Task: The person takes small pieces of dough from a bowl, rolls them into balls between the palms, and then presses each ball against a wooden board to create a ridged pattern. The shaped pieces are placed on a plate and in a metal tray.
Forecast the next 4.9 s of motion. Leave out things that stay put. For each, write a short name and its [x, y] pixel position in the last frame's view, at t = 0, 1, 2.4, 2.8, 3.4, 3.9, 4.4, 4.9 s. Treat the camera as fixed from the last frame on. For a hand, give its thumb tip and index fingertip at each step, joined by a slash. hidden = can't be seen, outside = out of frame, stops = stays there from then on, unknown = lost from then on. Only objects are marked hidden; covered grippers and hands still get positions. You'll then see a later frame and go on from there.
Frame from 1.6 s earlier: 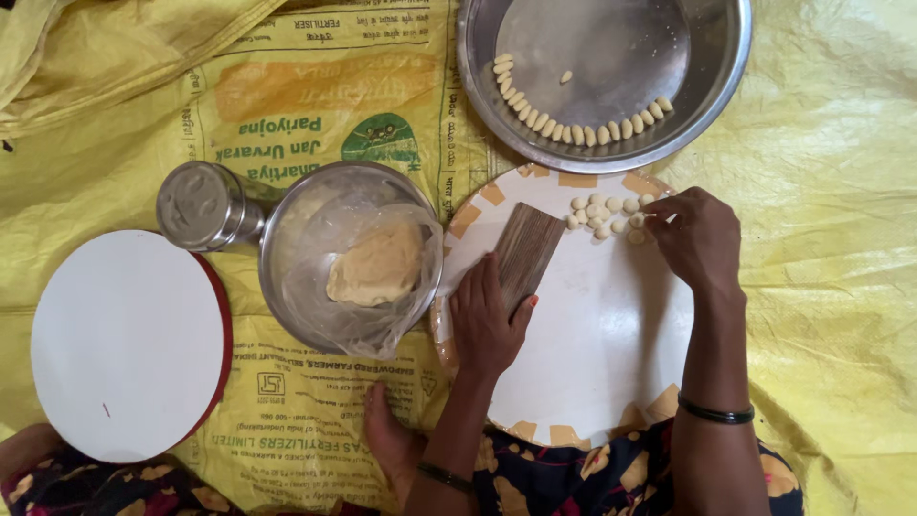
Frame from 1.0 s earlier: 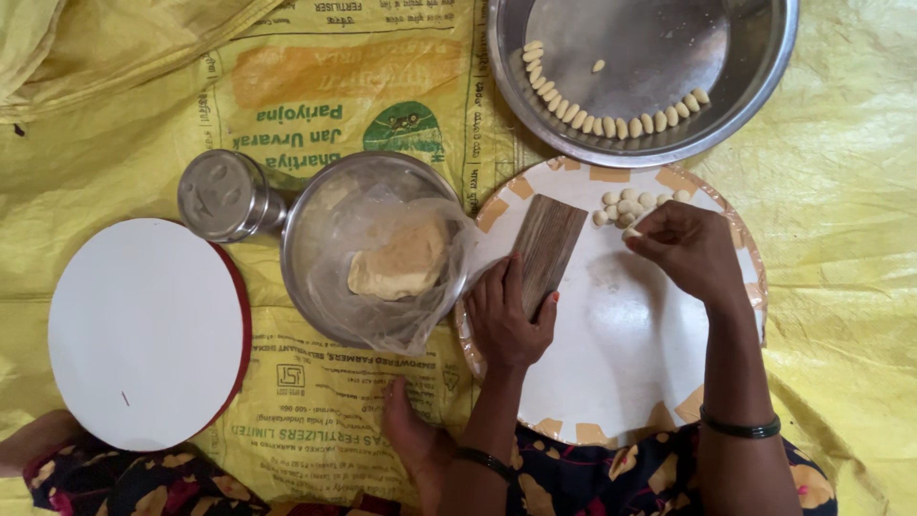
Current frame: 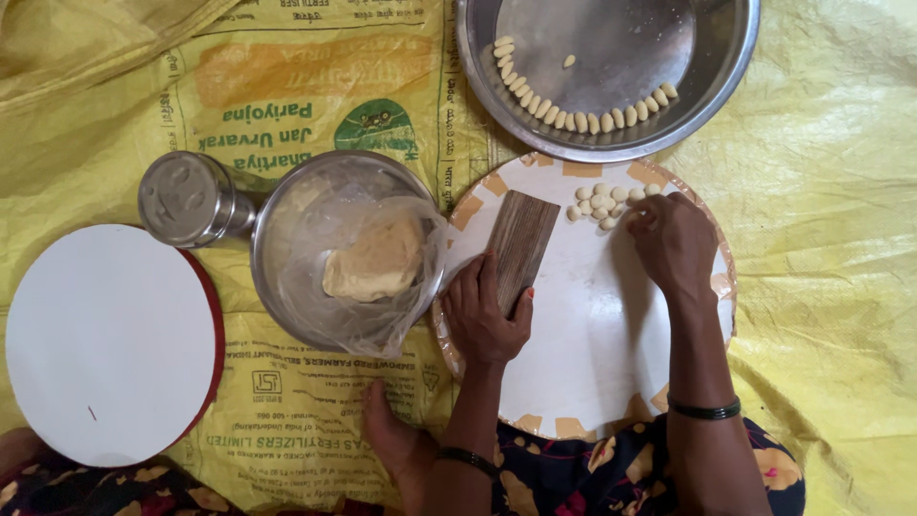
small dough piece: [633, 218] [513, 246] [508, 250] [507, 248] [512, 245] [516, 238] [524, 232] [531, 225]
right hand: [632, 223]/[636, 207] [519, 247]/[520, 231] [508, 249]/[526, 236] [512, 245]/[534, 235] [514, 237]/[540, 229] [518, 229]/[546, 224] [526, 221]/[558, 217] [555, 201]/[567, 201]

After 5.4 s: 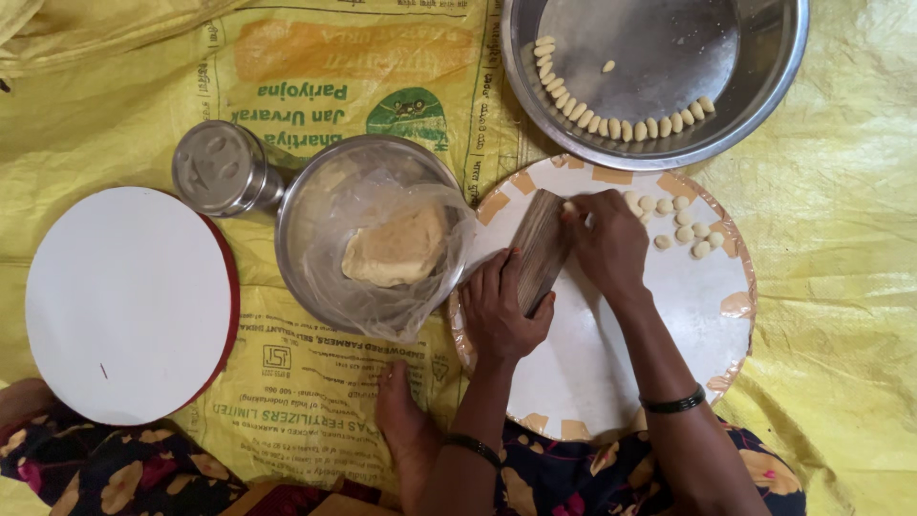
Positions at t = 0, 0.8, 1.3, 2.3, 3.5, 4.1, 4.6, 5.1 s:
small dough piece: [569, 206] [606, 198] stops
small dough piece: [683, 234] [680, 242] [577, 228] [662, 208] [638, 200] [567, 231] [555, 246] [548, 260]
left hand: [547, 293]/[515, 251] [546, 295]/[514, 252] [547, 292]/[515, 250] [553, 286]/[506, 250] [554, 305]/[505, 269] stops
right hand: [569, 211]/[575, 201] [673, 247]/[684, 236] [578, 230]/[577, 218] [664, 206]/[658, 211] [635, 214]/[637, 189] [568, 236]/[567, 224] [554, 251]/[554, 235] [547, 265]/[551, 256]

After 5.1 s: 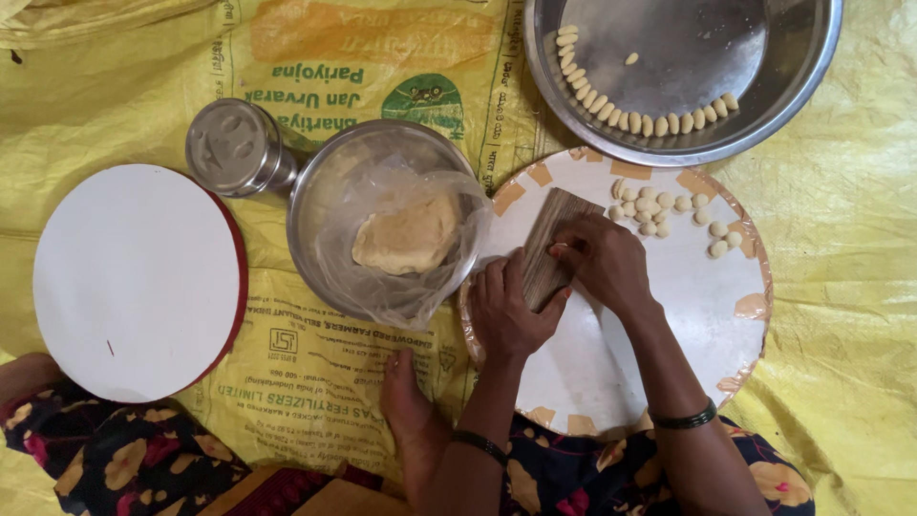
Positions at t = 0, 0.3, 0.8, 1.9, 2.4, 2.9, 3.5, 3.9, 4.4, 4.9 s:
small dough piece: [556, 248] [555, 248] [559, 243] [566, 235] [573, 226] [581, 215] [603, 184] stops
small dough piece: [702, 216] [702, 216] [702, 216] [702, 216] [702, 216] [702, 216] [703, 215] [703, 214] [704, 213] [579, 230]
right hand: [555, 252]/[560, 244] [552, 252]/[569, 234] [551, 245]/[578, 236] [562, 229]/[595, 228] [570, 220]/[606, 224] [578, 214]/[592, 208] [650, 195]/[653, 180] [705, 208]/[700, 197] [702, 216]/[708, 205] [582, 241]/[579, 228]

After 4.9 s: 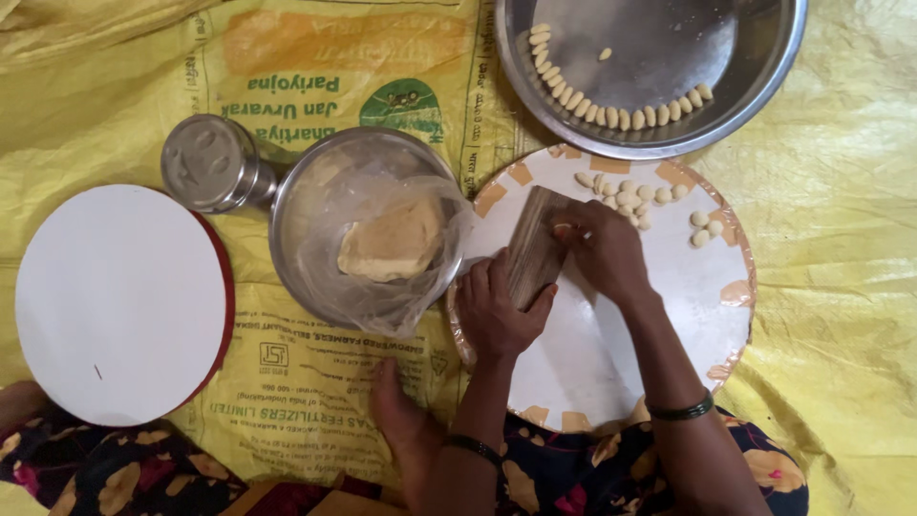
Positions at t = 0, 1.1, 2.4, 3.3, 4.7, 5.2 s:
small dough piece: [560, 228] [537, 240] [539, 238] [547, 224] [559, 181] [559, 181]
right hand: [565, 237]/[561, 225] [538, 244]/[541, 233] [535, 239]/[556, 230] [543, 216]/[572, 215] [616, 192]/[615, 179] [663, 196]/[664, 179]

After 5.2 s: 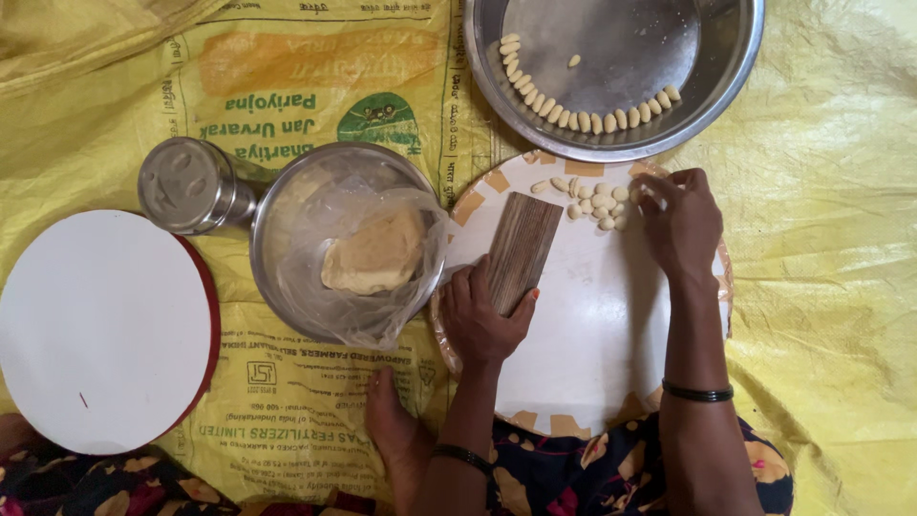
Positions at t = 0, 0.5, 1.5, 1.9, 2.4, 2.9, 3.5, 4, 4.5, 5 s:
small dough piece: [636, 195] [597, 204] [530, 228] [524, 239] [521, 250] [524, 241] [527, 239] [531, 233] [537, 225] [546, 215]
right hand: [643, 197]/[643, 181] [601, 213]/[592, 195] [535, 234]/[530, 216] [523, 244]/[523, 225] [518, 252]/[522, 241] [518, 245]/[540, 242] [522, 235]/[549, 231] [527, 225]/[556, 226] [536, 214]/[564, 218] [554, 206]/[564, 204]

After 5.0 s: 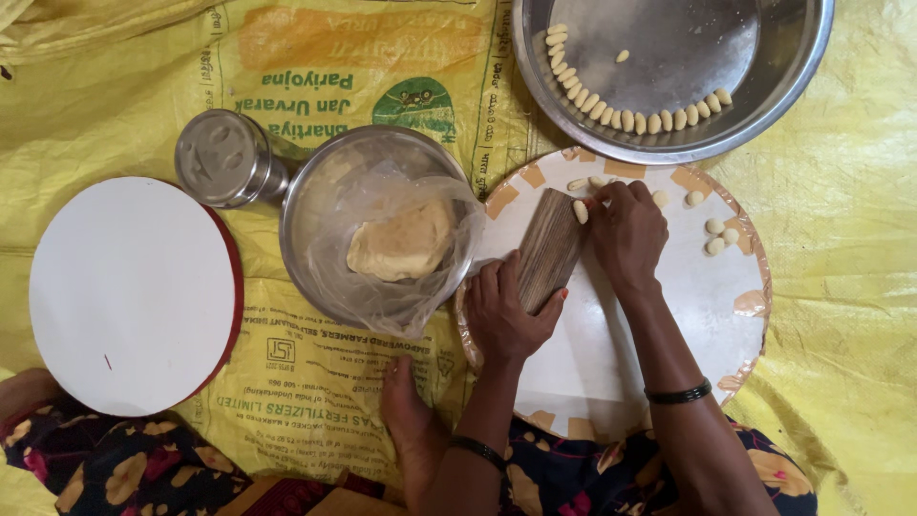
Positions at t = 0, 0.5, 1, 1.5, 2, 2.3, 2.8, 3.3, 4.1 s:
small dough piece: [580, 211] [582, 203] [586, 187] stops
small dough piece: [695, 198] [695, 198] [695, 198] [684, 199] [559, 220] [556, 231] [552, 240] [554, 232] [558, 231]
right hand: [590, 202]/[601, 201] [580, 207]/[589, 196] [728, 191]/[729, 181] [675, 200]/[685, 194] [562, 230]/[558, 215] [558, 233]/[562, 225] [547, 242]/[554, 231] [548, 235]/[576, 236] [554, 224]/[585, 228]

